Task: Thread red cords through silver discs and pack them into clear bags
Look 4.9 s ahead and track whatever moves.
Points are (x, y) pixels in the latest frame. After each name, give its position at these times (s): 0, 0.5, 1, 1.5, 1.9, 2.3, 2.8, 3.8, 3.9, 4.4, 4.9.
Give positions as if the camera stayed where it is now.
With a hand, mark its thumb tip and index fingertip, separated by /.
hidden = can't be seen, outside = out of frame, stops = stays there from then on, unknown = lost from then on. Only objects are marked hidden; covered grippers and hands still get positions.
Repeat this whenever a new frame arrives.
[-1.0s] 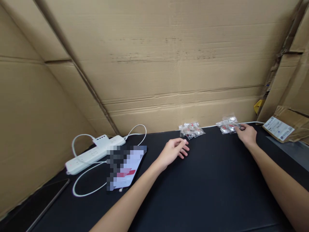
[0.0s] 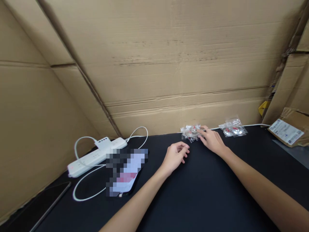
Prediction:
clear plastic bag: (192, 134) (189, 145) (189, 151) (194, 153) (195, 151) (192, 150) (192, 143) (187, 147) (186, 146) (175, 139) (174, 143)
silver disc: hidden hidden hidden hidden hidden hidden hidden hidden hidden (203, 143) (211, 137)
left hand: (189, 146)/(190, 149) (188, 140)/(194, 144) (194, 147)/(193, 141) (199, 151)/(198, 146) (195, 147)/(194, 145) (193, 145)/(191, 142) (188, 141)/(185, 140) (182, 136)/(183, 137) (180, 135)/(181, 136) (167, 135)/(165, 136) (164, 143)/(161, 140)
right hand: (202, 135)/(197, 131) (199, 149)/(191, 146) (198, 151)/(191, 145) (204, 141)/(200, 141) (209, 135)/(207, 134) (198, 146)/(198, 144) (203, 141)/(200, 139) (195, 150)/(196, 150) (196, 148)/(198, 147) (204, 141)/(207, 142) (212, 135)/(214, 137)

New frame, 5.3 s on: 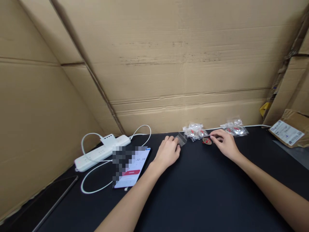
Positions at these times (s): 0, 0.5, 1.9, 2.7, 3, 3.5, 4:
clear plastic bag: (180, 140) (169, 139) (172, 143) stops
silver disc: (207, 141) (207, 141) (207, 141) (207, 141) (206, 141) (196, 145) (194, 148)
left hand: (179, 144)/(179, 145) (185, 139)/(185, 142) (193, 154)/(197, 153) (195, 154)/(195, 152) (195, 153)/(195, 152) (201, 148)/(201, 150) (195, 146)/(196, 149)
right hand: (211, 137)/(209, 136) (207, 141)/(202, 138) (209, 134)/(212, 143) (211, 139)/(208, 139) (208, 142)/(205, 143) (200, 148)/(199, 150) (209, 134)/(210, 139)

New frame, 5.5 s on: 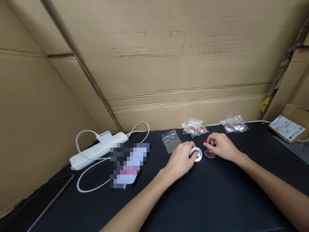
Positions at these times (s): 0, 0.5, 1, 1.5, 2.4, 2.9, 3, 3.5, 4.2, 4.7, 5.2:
silver disc: (196, 154) (194, 147) (195, 145) (197, 145) (199, 142) (198, 142) (198, 142) (197, 140) (199, 141) (200, 142) (198, 146)
short red cord: (205, 141) (204, 137) (197, 145) (199, 145) (203, 140) (201, 141) (201, 141) (199, 141) (198, 143) (196, 142) (195, 146)
left hand: (196, 151)/(196, 153) (197, 144)/(194, 146) (194, 140)/(195, 142) (198, 140)/(196, 144) (200, 142)/(199, 142) (200, 143)/(197, 141) (201, 143)/(198, 141) (199, 142)/(196, 142) (199, 142)/(196, 143) (197, 141)/(194, 142) (198, 141)/(196, 145)
right hand: (206, 143)/(209, 145) (206, 138)/(207, 140) (199, 146)/(195, 146) (201, 145)/(198, 147) (201, 141)/(200, 144) (200, 142)/(200, 142) (200, 143)/(199, 142) (199, 147)/(198, 133) (199, 148)/(198, 136) (199, 148)/(198, 136) (197, 154)/(192, 141)

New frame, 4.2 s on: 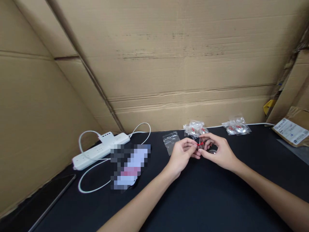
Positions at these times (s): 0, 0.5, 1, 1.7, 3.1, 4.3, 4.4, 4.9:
silver disc: (200, 144) (201, 144) (199, 149) (192, 151) hidden hidden hidden hidden
silver disc: (212, 152) (212, 152) (212, 152) (212, 152) (206, 151) (199, 144) stops
short red cord: (199, 145) (197, 144) (197, 149) (193, 153) hidden hidden hidden hidden
short red cord: hidden hidden hidden (206, 145) (203, 138) (204, 145) (205, 144) (203, 146)
left hand: (201, 145)/(198, 145) (199, 143)/(196, 145) (199, 143)/(197, 147) (189, 149)/(190, 151) (204, 148)/(202, 151) (200, 141)/(199, 145) (200, 142)/(200, 144) (199, 141)/(200, 139)
right hand: (201, 150)/(199, 138) (201, 150)/(200, 138) (199, 157)/(193, 143) (208, 144)/(208, 146) (207, 139)/(203, 137) (203, 145)/(199, 146) stops

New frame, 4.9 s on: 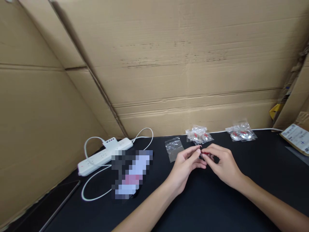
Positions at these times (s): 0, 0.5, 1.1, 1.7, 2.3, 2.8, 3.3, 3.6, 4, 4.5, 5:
silver disc: (201, 153) (204, 152) (203, 156) (204, 155) (205, 154) (206, 154) (206, 152) (205, 155) (202, 151) (204, 152) (207, 158)
left hand: (202, 149)/(203, 146) (203, 149)/(205, 145) (205, 152)/(205, 146) (206, 152)/(205, 148) (207, 159)/(205, 151) (207, 160)/(207, 152) (204, 155)/(206, 149) (204, 155)/(204, 153) (203, 153)/(201, 153) stops
right hand: (205, 154)/(200, 155) (207, 152)/(202, 152) (203, 154)/(203, 155) (203, 156)/(203, 155) (204, 156)/(205, 154) (205, 155)/(205, 155) (205, 152)/(205, 152) (203, 155)/(204, 153) (202, 155)/(202, 145) (202, 157)/(202, 146) (207, 150)/(205, 157)

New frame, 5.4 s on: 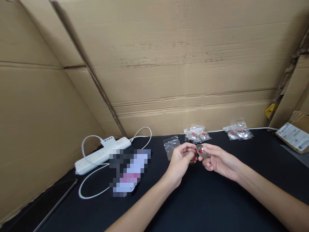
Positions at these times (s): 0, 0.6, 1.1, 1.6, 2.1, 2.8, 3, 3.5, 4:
silver disc: (192, 162) (192, 158) (194, 156) (197, 154) (196, 152) (197, 150) (196, 149) (202, 150) (200, 150)
silver disc: (202, 151) (208, 142) (206, 145) (205, 144) (199, 149) (198, 149) (198, 147) (202, 147) (201, 148)
short red cord: hidden hidden (193, 156) (196, 155) (195, 153) (194, 151) (192, 152) (196, 152) (199, 153)
short red cord: (201, 151) (206, 144) (205, 144) (202, 144) (200, 144) (199, 142) (199, 142) (198, 145) hidden
left hand: (198, 152)/(198, 149) (192, 156)/(192, 158) (194, 155)/(195, 155) (198, 152)/(200, 153) (195, 148)/(200, 150) (196, 145)/(198, 145) (194, 144)/(196, 144) (197, 146)/(202, 146) (194, 145)/(202, 147)
right hand: (203, 149)/(200, 150) (207, 142)/(207, 142) (206, 142)/(206, 144) (205, 145)/(202, 142) (201, 155)/(193, 148) (200, 154)/(195, 144) (202, 153)/(198, 140) (202, 153)/(198, 146) (201, 154)/(199, 148)

